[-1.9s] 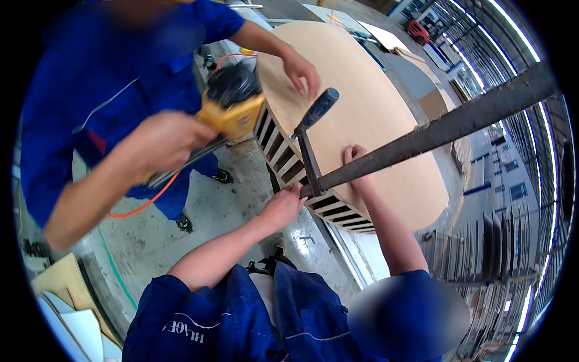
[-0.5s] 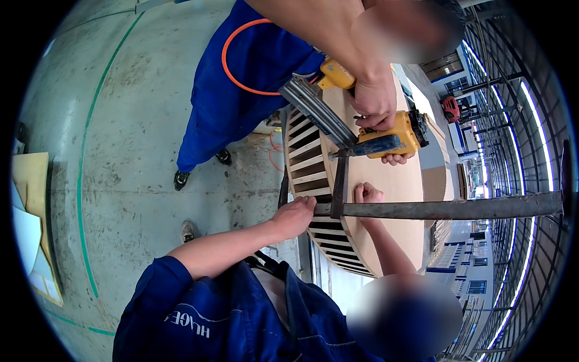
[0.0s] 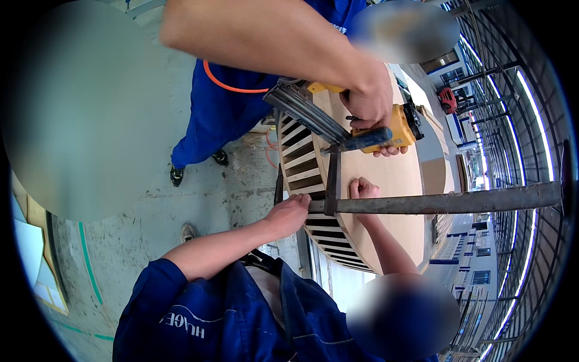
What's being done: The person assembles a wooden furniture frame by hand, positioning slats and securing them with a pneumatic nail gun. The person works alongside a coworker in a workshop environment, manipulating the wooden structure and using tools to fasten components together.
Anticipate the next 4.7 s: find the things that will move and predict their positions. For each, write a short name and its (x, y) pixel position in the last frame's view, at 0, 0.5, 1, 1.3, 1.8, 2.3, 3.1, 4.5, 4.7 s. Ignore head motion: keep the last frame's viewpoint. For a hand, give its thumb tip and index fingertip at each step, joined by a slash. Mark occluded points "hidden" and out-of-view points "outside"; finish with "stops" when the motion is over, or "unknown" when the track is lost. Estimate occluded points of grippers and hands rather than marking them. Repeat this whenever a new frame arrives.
long steel bar clamp with blue handle: (348, 206) (333, 202) (290, 160) (280, 169) (280, 171) (284, 171) (285, 172) (305, 177) (312, 178)
left hand: (303, 210)/(306, 200) (306, 211)/(305, 202) (296, 203)/(296, 202) (294, 203)/(294, 202) (295, 204)/(295, 202) (298, 205)/(296, 203) (300, 205)/(300, 201) (292, 206)/(290, 195) (295, 207)/(293, 193)
right hand: (355, 177)/(356, 188) (352, 185)/(351, 191) (354, 172)/(350, 179) (371, 159)/(362, 168) (374, 164)/(364, 174) stops

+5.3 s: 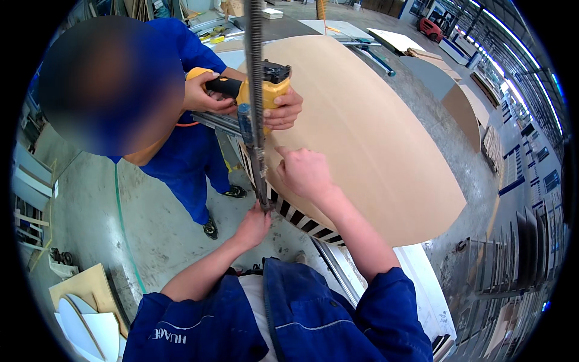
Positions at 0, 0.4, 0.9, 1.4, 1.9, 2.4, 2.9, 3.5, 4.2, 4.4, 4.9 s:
long steel bar clamp with blue handle: (261, 181) (253, 181) (244, 185) (274, 183) (264, 180) (245, 188) (259, 176) (287, 179) (288, 187) stops
left hand: (269, 213)/(268, 203) (268, 213)/(269, 207) (267, 212)/(270, 209) (271, 213)/(268, 204) (282, 201)/(266, 184) (264, 192)/(248, 176) (267, 192)/(248, 171) (281, 191)/(255, 168) (288, 197)/(256, 169) stops
right hand: (286, 163)/(281, 152) (280, 169)/(275, 158) (279, 162)/(269, 151) (280, 162)/(274, 155) (266, 116)/(263, 107) (214, 116)/(231, 128) (220, 113)/(232, 123) (238, 111)/(248, 119) (242, 107)/(257, 117) (244, 118)/(260, 120) (242, 96)/(253, 110)

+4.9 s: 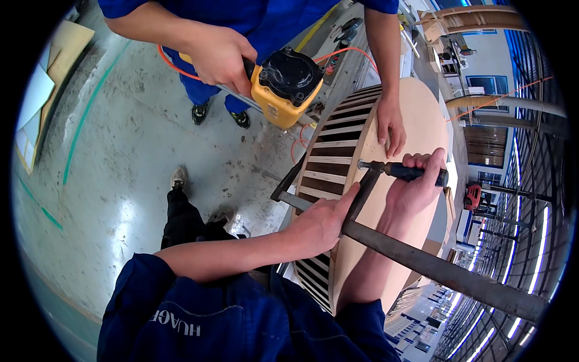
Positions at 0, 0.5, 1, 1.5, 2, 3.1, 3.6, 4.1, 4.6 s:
long steel bar clamp with blue handle: (362, 234) (362, 234) (363, 238) (366, 239) (362, 237) (363, 237) (362, 237) (362, 238) (357, 260)
left hand: (339, 228)/(353, 178) (340, 230)/(353, 177) (343, 233)/(356, 180) (347, 229)/(357, 182) (347, 226)/(356, 181) (347, 228)/(356, 181) (347, 228)/(355, 182) (345, 228)/(355, 179) (340, 244)/(359, 208)
right hand: (444, 151)/(428, 162) (444, 149)/(429, 163) (441, 182)/(433, 185) (452, 158)/(436, 170) (448, 172)/(435, 175) (451, 161)/(438, 178) (453, 173)/(436, 160) (453, 207)/(440, 185) (452, 236)/(442, 218)

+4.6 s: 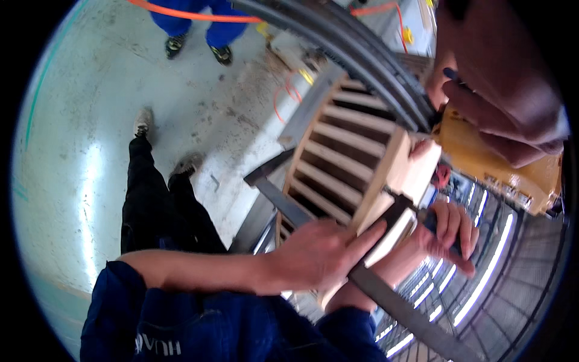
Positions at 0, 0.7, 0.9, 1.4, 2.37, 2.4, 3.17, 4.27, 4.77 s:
long steel bar clamp with blue handle: (366, 281) (359, 271) (360, 276) (353, 249) (358, 153) (358, 153) (367, 232) (373, 168) (343, 253)
left hand: (347, 254)/(380, 219) (332, 256)/(372, 218) (332, 262)/(368, 226) (333, 248)/(371, 221) (341, 194)/(361, 174) (340, 193)/(361, 174) (361, 210)/(342, 215) (385, 171)/(373, 166) (354, 247)/(333, 248)
right hand: (466, 276)/(462, 254) (469, 260)/(449, 251) (467, 258)/(446, 251) (459, 222)/(445, 221) (314, 269)/(337, 264) (314, 269)/(337, 264) (301, 291)/(320, 298) unknown

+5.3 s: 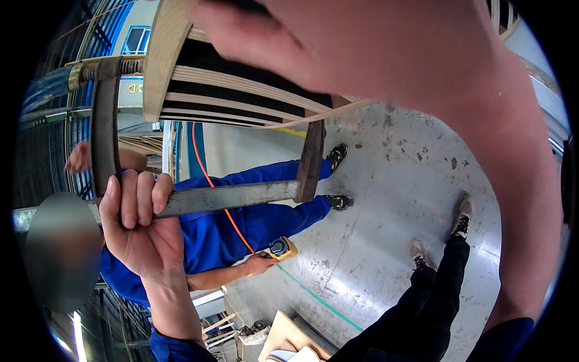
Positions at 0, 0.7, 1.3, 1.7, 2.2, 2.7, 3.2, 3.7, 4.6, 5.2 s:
long steel bar clamp with blue handle: (107, 208) (98, 217) (98, 218) (97, 219) (102, 216) (97, 221) (111, 212) (107, 224) (152, 173) (108, 144)
left hand: (106, 177)/(115, 215) (102, 175)/(113, 209) (102, 177)/(116, 219) (102, 177)/(118, 221) (104, 174)/(119, 217) (101, 175)/(116, 223) (104, 178)/(118, 225) (120, 183)/(126, 208) (160, 167)/(161, 133) (80, 164)/(130, 86)
right hand: (233, 1)/outside (173, 36)/(160, 8) (160, 57)/(149, 33) (163, 65)/(149, 24) (160, 76)/(141, 40) (155, 72)/(141, 30) (153, 72)/(140, 27) (194, 100)/(153, 51) (207, 62)/(167, 2) outside

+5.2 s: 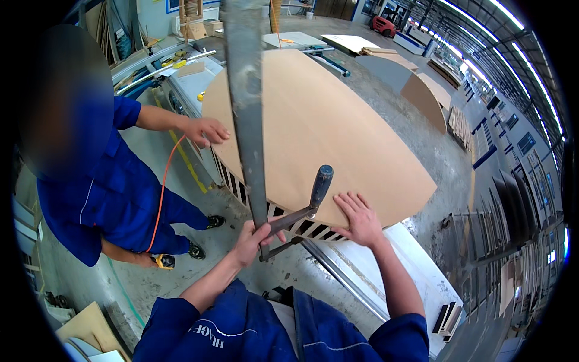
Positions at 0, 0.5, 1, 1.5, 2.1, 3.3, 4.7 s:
long steel bar clamp with blue handle: (259, 210) (208, 204) (168, 195) (151, 150) (167, 136) (159, 144) (238, 162)
left hand: (270, 224)/(287, 216) (226, 204)/(240, 209) (186, 193)/(198, 190) (175, 158)/(183, 152) (200, 146)/(208, 142) (196, 150)/(200, 164) (245, 170)/(219, 150)
right hand: (334, 228)/(339, 195) (343, 226)/(347, 193) (309, 222)/(319, 188) (131, 13)/(139, 41) (111, 46)/(113, 91) (126, 30)/(129, 58) outside

